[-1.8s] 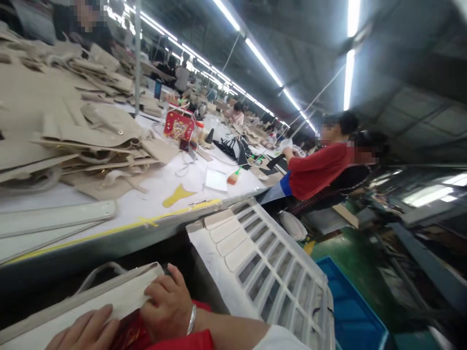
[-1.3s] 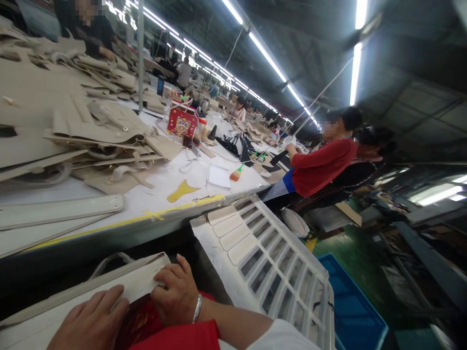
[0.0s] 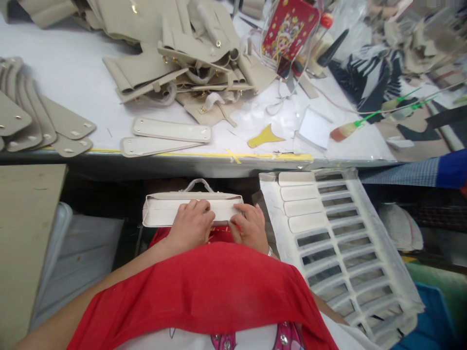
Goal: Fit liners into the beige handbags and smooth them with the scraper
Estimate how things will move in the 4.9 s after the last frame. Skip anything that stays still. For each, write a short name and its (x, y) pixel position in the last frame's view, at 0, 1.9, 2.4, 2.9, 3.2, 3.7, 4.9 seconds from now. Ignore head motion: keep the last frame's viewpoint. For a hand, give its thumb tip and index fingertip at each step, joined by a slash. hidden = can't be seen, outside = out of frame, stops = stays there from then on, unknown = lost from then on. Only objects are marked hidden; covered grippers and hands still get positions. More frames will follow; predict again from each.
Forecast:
beige handbag with white liner: (193, 208) (205, 207) (192, 210) (194, 210) (196, 207) (196, 206) (188, 209)
right hand: (231, 223)/(232, 224) (226, 222)/(225, 241) (226, 220)/(220, 228) (221, 220)/(214, 227) (214, 218)/(207, 227) (209, 218)/(202, 226) (181, 219)/(174, 230)

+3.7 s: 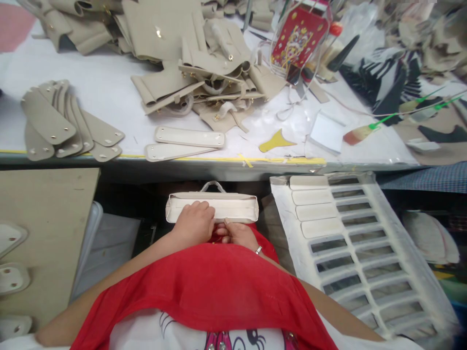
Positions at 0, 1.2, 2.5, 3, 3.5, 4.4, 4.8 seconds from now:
yellow plastic scraper: (276, 142) (276, 142) (276, 142) (263, 138) (261, 161) (256, 206) (254, 209)
left hand: (213, 217)/(210, 219) (177, 216)/(174, 220) (216, 226)/(221, 205) unknown
right hand: (224, 218)/(217, 226) (198, 219)/(193, 228) (253, 172)/(248, 176) (259, 150)/(261, 142) unknown

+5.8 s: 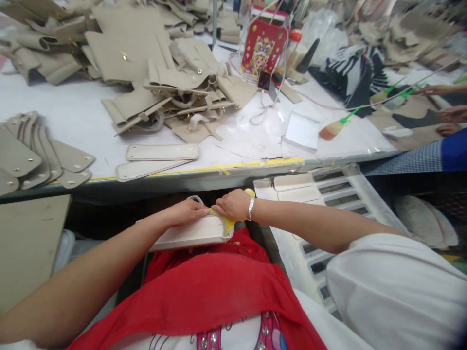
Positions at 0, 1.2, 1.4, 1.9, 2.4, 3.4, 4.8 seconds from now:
yellow plastic scraper: (229, 218) (256, 212) (244, 204) (249, 206) (245, 198) (253, 178) (261, 220)
left hand: (212, 212)/(207, 220) (228, 243)/(226, 214) (228, 241)/(217, 204) (230, 238)/(224, 207) (228, 238)/(222, 203) (229, 239)/(228, 212) (231, 235)/(229, 206)
right hand: (213, 208)/(222, 209) (242, 200)/(250, 202) (225, 201)/(234, 197) (225, 206)/(232, 201) (222, 202)/(228, 198) (247, 160)/(240, 182) (253, 204)/(253, 213)

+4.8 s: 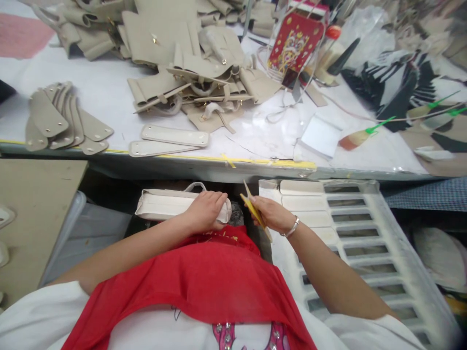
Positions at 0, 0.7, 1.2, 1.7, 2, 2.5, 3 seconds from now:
yellow plastic scraper: (255, 211) (233, 227) (227, 223) (233, 227) (253, 205) (251, 193) hidden
left hand: (224, 224)/(228, 196) (214, 219)/(229, 194) (226, 212)/(224, 190) (226, 201)/(224, 197) (213, 229)/(219, 200) (214, 227)/(222, 199) (209, 224)/(213, 196)
right hand: (250, 197)/(250, 206) (230, 224)/(231, 222) (223, 222)/(226, 223) (227, 222)/(228, 223) (243, 199)/(244, 198) (242, 187)/(240, 190) unknown

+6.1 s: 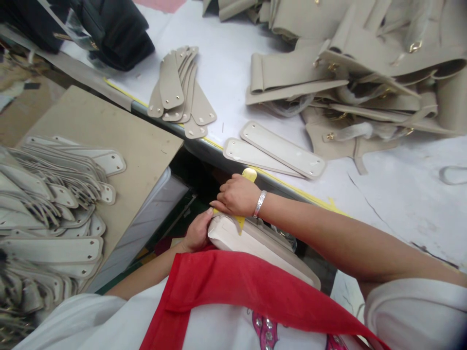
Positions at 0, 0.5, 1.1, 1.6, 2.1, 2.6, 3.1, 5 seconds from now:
beige handbag with white liner: (261, 250) (261, 252) (257, 247) (258, 247) (255, 245) (252, 238) (270, 249) (254, 239)
yellow plastic scraper: (240, 206) (245, 219) (278, 249) (286, 258) (286, 272) (264, 257) (219, 245) (229, 240)
right hand: (211, 204)/(224, 202) (219, 204)/(233, 207) (265, 226)/(272, 241) (279, 267)/(282, 280) (291, 303)/(292, 312) (256, 313)/(255, 301) (207, 271)/(212, 270) (287, 275)/(272, 287)

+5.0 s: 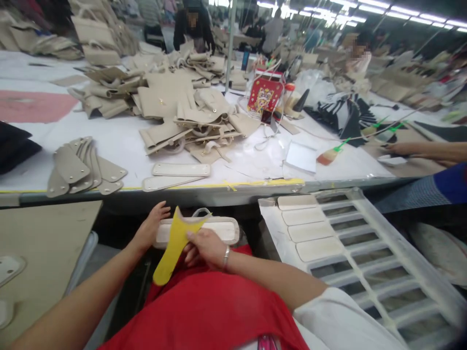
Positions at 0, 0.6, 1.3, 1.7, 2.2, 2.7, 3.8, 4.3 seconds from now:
beige handbag with white liner: (197, 231) (201, 232) (200, 232) (201, 231) (201, 232) (200, 232) (218, 224) (218, 224)
yellow plastic scraper: (176, 243) (262, 166) stops
beige studded base panel: (181, 169) (181, 169) (181, 169) (181, 169) (181, 169) (181, 169) (176, 167) (183, 159)
left hand: (159, 212)/(167, 206) (154, 227)/(162, 219) (154, 229)/(161, 219) (155, 225)/(163, 218) (169, 229)/(170, 214) (167, 250)/(174, 220) unknown
right hand: (197, 215)/(198, 231) (244, 209)/(236, 211) (230, 224)/(227, 217) (230, 221)/(227, 216) (232, 216)/(225, 216) (225, 245)/(219, 215) (191, 180)/(196, 174) (205, 162)/(208, 164)

